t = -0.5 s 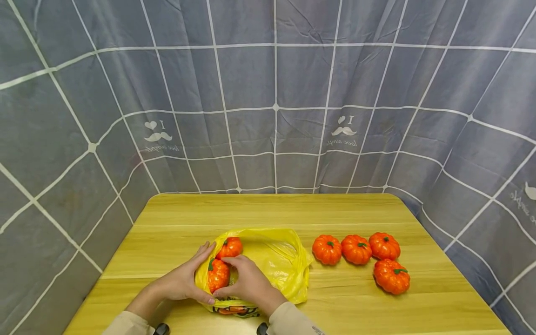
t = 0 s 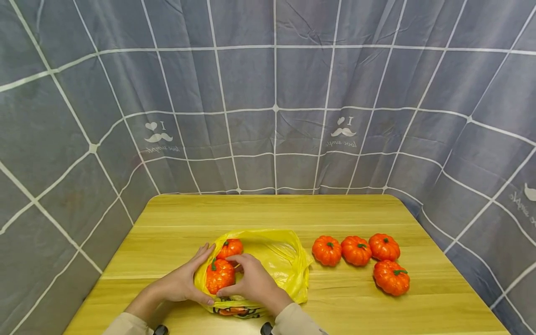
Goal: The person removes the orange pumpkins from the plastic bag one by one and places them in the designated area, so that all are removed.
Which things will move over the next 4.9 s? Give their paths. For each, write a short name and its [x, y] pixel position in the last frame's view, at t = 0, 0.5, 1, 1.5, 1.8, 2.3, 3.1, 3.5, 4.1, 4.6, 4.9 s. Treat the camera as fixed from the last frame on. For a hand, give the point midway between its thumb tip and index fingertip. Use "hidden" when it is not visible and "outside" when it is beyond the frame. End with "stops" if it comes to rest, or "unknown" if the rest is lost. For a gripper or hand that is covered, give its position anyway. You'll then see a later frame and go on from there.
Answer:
orange toy pumpkin: [220, 276] [228, 276] [255, 267] [290, 265] [315, 262] [348, 276] [362, 279] stops
right hand: [217, 278] [229, 276] [254, 269] [291, 266] [317, 265] [349, 279] [363, 283] [364, 283] [362, 268] [338, 251] [311, 248]

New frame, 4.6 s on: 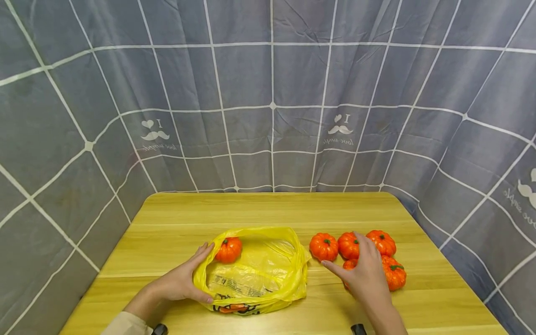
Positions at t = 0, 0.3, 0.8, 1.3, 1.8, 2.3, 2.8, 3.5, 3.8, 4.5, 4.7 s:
orange toy pumpkin: [229, 249] [229, 249] [229, 249] [229, 249] [229, 249] [229, 249] [229, 249] [230, 251] [230, 252] [248, 258] [267, 256]
right hand: [336, 248] [309, 245] [273, 249] [258, 250] [244, 252] [234, 253] [228, 255] [227, 252] [226, 253] [248, 261] [268, 259]

